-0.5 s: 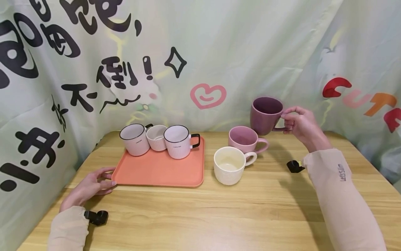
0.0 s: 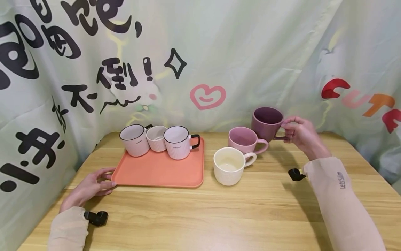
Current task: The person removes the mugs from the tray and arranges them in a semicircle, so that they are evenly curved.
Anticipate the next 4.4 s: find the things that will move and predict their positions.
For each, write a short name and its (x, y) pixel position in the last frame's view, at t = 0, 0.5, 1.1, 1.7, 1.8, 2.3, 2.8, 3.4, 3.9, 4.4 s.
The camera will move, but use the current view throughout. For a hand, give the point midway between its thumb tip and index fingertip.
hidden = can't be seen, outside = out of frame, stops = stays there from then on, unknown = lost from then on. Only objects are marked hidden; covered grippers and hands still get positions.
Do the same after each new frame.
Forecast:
dark purple mug: (267, 124) (267, 132) stops
right hand: (287, 124) (286, 134) (285, 137) (284, 138) (285, 138) (284, 139) (285, 136) (288, 120) (279, 114) (262, 110)

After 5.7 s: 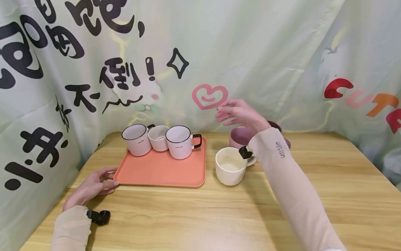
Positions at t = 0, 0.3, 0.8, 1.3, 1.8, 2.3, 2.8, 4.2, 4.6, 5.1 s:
white mug with black rim and handle: (179, 142) (179, 142) (179, 142) (179, 142) (179, 142) (177, 144) (176, 144) (182, 127) (190, 123) (200, 117)
right hand: (221, 110) (211, 113) (199, 117) (193, 125) (190, 133) (192, 138) (191, 137) (199, 123) (207, 119) (219, 114)

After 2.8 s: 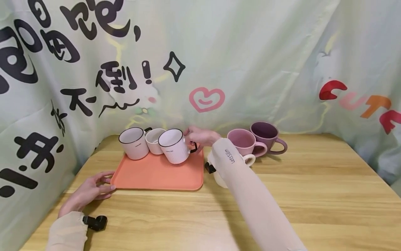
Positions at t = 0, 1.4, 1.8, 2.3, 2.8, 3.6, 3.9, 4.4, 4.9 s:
white mug with black rim and handle: (174, 146) (180, 130) (187, 125) (197, 120) (211, 115) (229, 112) (237, 111) (250, 111) (261, 111)
right hand: (188, 139) (196, 126) (204, 121) (216, 117) (230, 114) (248, 111) (256, 111) (269, 111) (280, 112)

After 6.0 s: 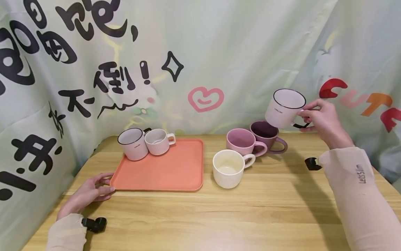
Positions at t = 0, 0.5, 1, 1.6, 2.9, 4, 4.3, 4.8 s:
white mug with black rim and handle: (285, 108) (290, 111) (294, 120) (292, 134) (288, 144) stops
right hand: (304, 110) (310, 113) (313, 122) (310, 137) (306, 150) (291, 110) (275, 107) (251, 104)

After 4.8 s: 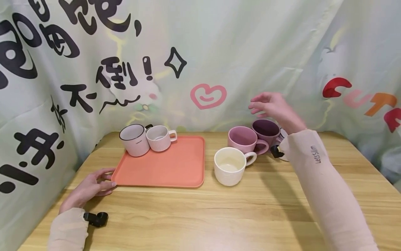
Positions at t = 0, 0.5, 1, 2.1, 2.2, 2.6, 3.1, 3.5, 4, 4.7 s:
right hand: (254, 102) (235, 103) (224, 107) (199, 113) (197, 114) (192, 119) (187, 123) (182, 127) (178, 128) (174, 132)

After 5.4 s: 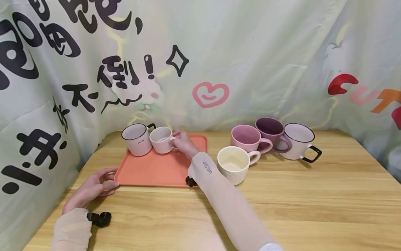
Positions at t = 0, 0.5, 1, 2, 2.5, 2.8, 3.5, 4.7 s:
small white ribbed mug: (162, 140) (162, 135) (162, 133) (174, 124) (184, 120) (189, 119) (206, 115) (237, 119)
right hand: (172, 139) (174, 135) (174, 132) (187, 124) (198, 121) (204, 119) (222, 117) (254, 121)

